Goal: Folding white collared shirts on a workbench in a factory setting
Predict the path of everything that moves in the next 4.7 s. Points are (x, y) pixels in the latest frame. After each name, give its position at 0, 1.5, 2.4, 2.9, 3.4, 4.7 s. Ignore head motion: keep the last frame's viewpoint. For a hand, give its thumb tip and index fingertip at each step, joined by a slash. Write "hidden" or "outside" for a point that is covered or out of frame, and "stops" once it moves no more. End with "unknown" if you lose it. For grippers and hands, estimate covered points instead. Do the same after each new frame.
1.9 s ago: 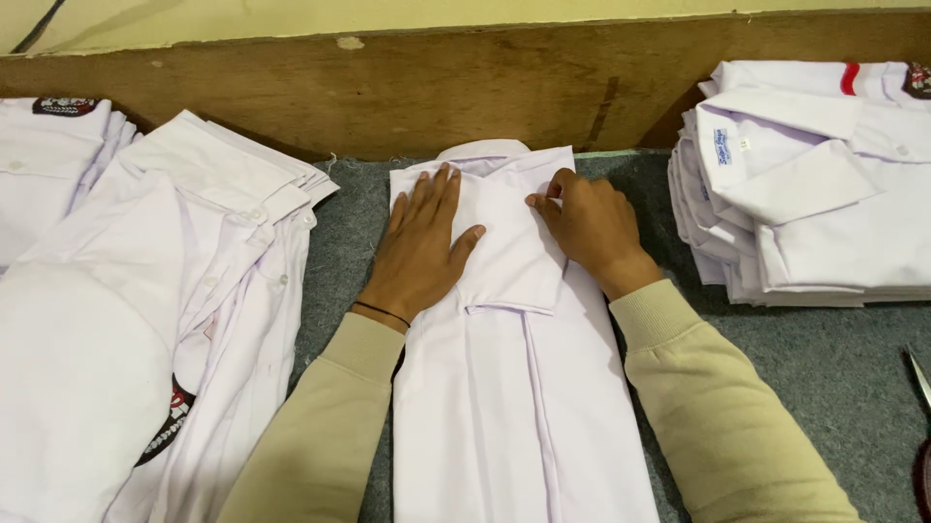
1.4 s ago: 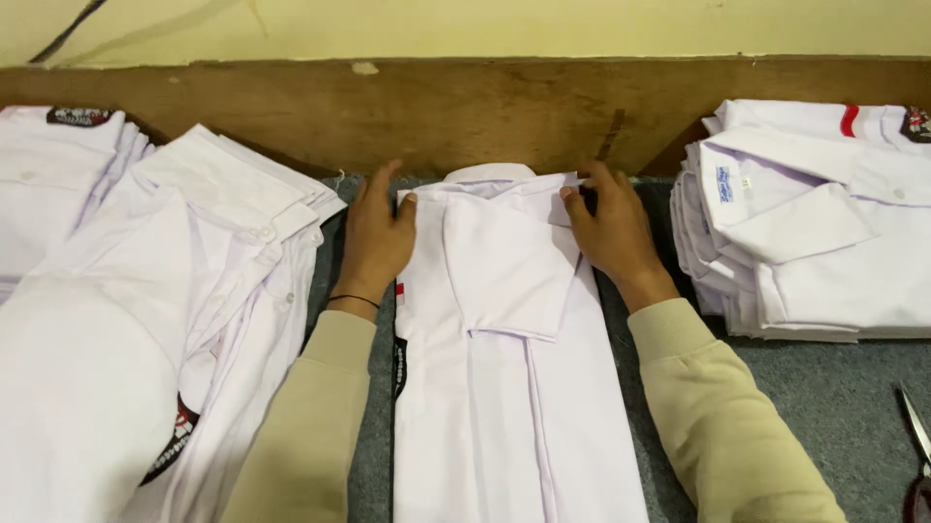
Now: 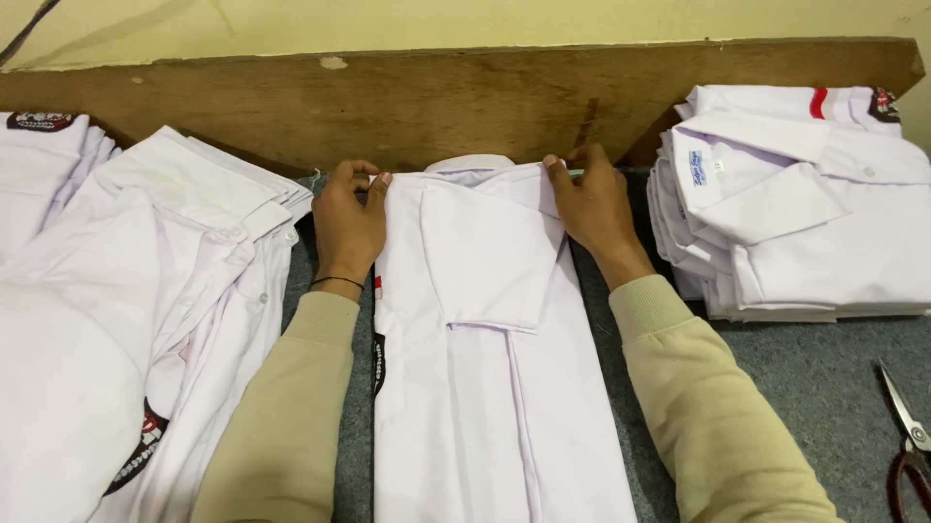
left hand: (382, 172)/(376, 174) (510, 273)/(489, 219) (513, 242)/(485, 239) (555, 328)/(524, 263) (500, 292)/(521, 264) (477, 321)/(452, 265)
right hand: (549, 163)/(568, 159) (535, 221)/(549, 226) (525, 218)/(493, 183) (533, 197)/(508, 201) (535, 203)/(523, 200) (497, 220)/(508, 203)

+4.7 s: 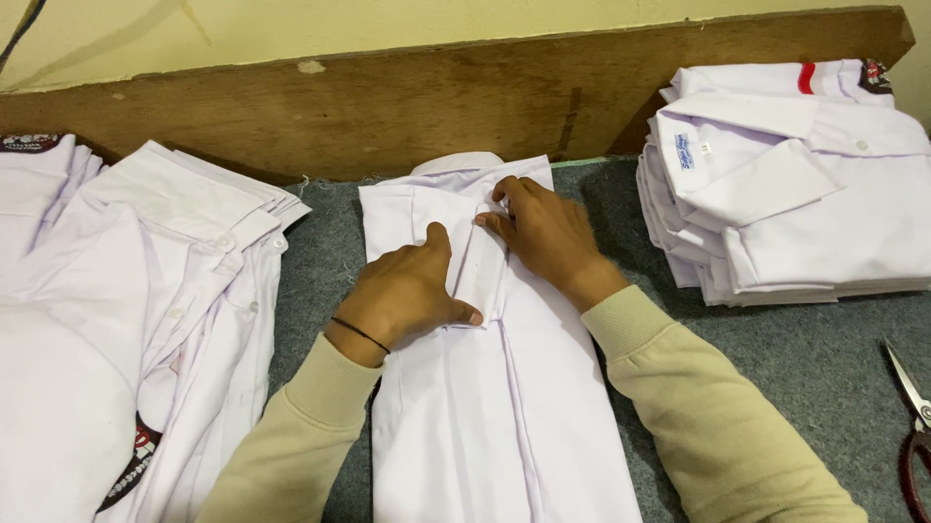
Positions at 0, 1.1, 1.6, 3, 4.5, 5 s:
left hand: (471, 318)/(443, 264) (551, 345)/(498, 283) (478, 285)/(473, 284) (461, 315)/(454, 267) (406, 211)/(398, 172) (368, 183)/(363, 189)
right hand: (487, 216)/(498, 198) (507, 214)/(502, 208) (504, 206)/(505, 207) (496, 207)/(509, 207) (564, 153)/(569, 148) (552, 167)/(557, 151)

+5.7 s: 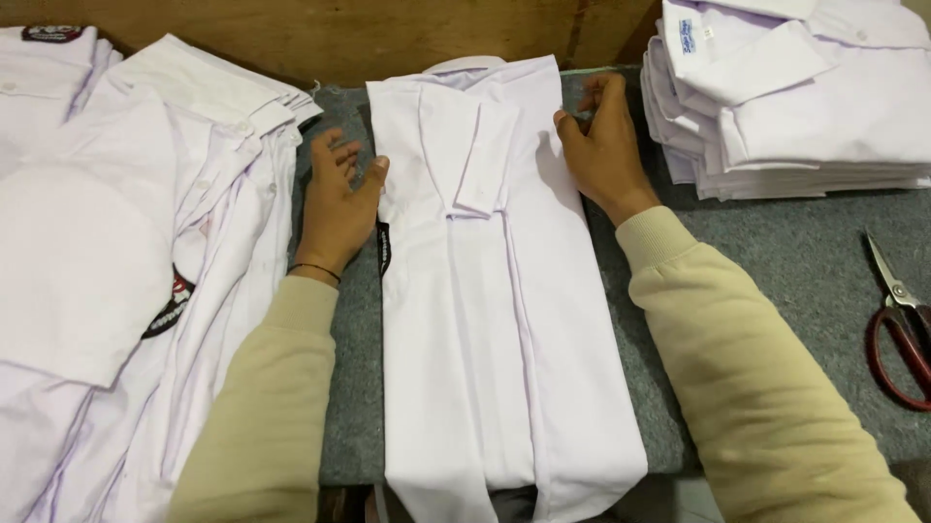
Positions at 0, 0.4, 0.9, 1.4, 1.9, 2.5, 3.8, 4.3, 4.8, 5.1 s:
white collared shirt: (495, 276) (495, 276) (495, 276) (496, 307) (494, 309) (494, 278) (493, 266) stops
left hand: (382, 162)/(345, 134) (383, 433)/(365, 390) outside/(437, 516) outside outside (396, 479)/(401, 473) (487, 416)/(483, 403) (499, 399)/(487, 389) (508, 394)/(480, 356) (456, 374)/(464, 344)
right hand: (567, 116)/(585, 89) (603, 348)/(620, 309) outside/(639, 471) outside outside (641, 482)/(628, 457) (521, 413)/(524, 396) (512, 384)/(512, 376) (514, 491)/(499, 449) outside/(488, 474)

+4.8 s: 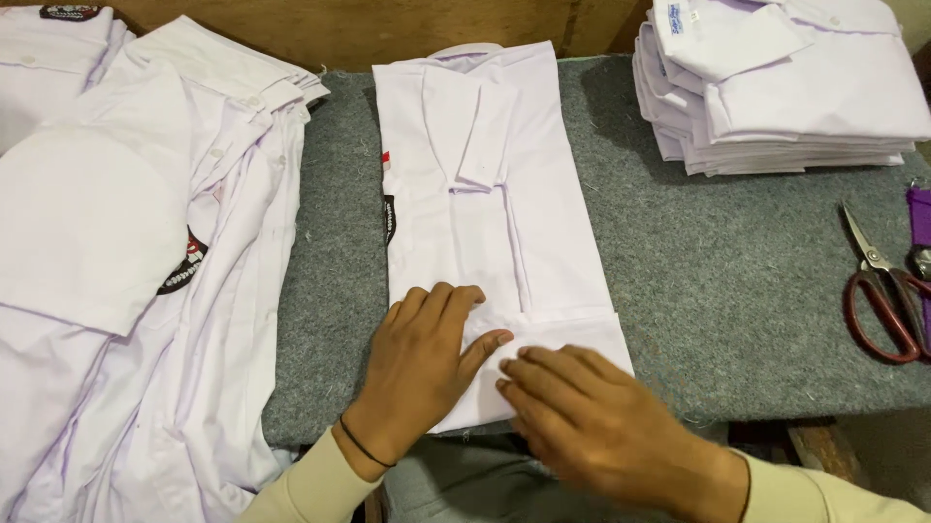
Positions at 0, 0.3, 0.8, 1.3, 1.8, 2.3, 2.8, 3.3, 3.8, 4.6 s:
white collared shirt: (489, 235) (489, 236) (494, 239) (492, 244) (495, 244) (497, 246) (497, 245) (502, 280) (513, 312) (499, 245)
left hand: (507, 336)/(480, 304) (458, 318)/(465, 290) (521, 460)/(501, 359) (498, 460)/(473, 352) (497, 458)/(467, 341) (407, 415)/(390, 372) (416, 446)/(430, 419) (420, 481)/(423, 468) (389, 403)/(391, 416) (401, 149)/(398, 159)
right hand: (513, 419)/(500, 381) (517, 472)/(488, 410) (531, 455)/(499, 378) (530, 467)/(495, 393) (538, 464)/(498, 396) (627, 373)/(614, 325) (607, 438)/(600, 410) (630, 476)/(629, 463) (708, 432)/(681, 411) (558, 125)/(563, 114)

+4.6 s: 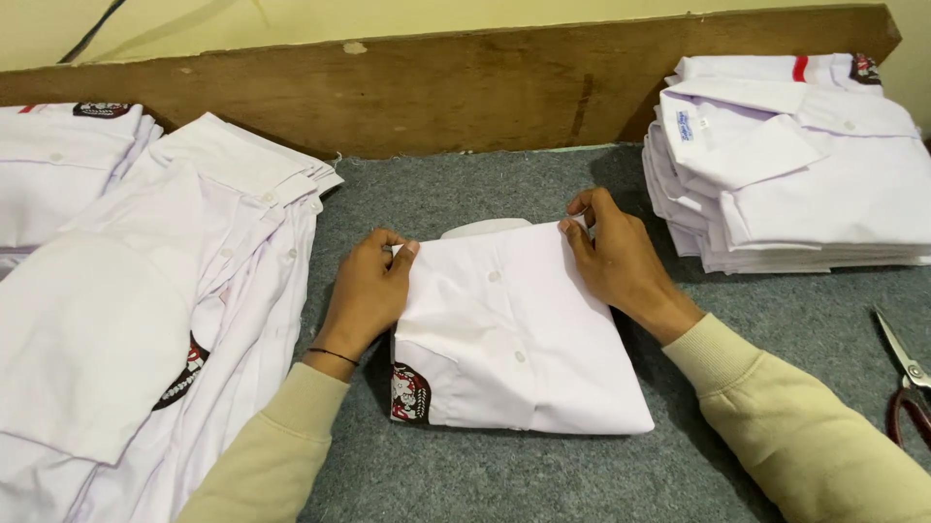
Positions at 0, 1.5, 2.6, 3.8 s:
left hand: (411, 244)/(408, 250) (409, 455)/(409, 448) (389, 279)/(396, 254) (438, 270)/(439, 237)
right hand: (570, 223)/(575, 211) (460, 296)/(438, 257) (579, 244)/(583, 213) (600, 227)/(601, 205)

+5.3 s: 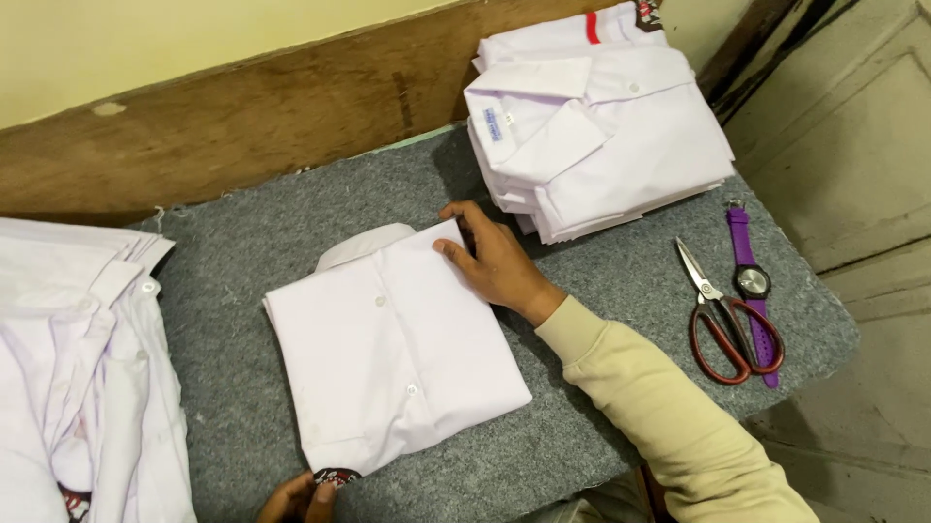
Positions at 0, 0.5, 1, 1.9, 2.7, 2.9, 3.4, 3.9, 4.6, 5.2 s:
left hand: (330, 484)/(327, 472) (342, 476)/(336, 484) (331, 466)/(331, 487) (329, 442)/(323, 447) (293, 358)/(249, 331) (285, 321)/(271, 312) (274, 312)/(268, 312) (273, 314)/(268, 297) (276, 298)/(267, 291) (286, 273)/(283, 276)
right hand: (440, 243)/(444, 218) (439, 244)/(442, 223) (491, 368)/(494, 329) (410, 455)/(397, 402) (378, 485)/(359, 427) (380, 486)/(356, 428) (369, 487)/(338, 447) (351, 491)/(334, 430) (432, 239)/(453, 232) (463, 227)/(474, 212)

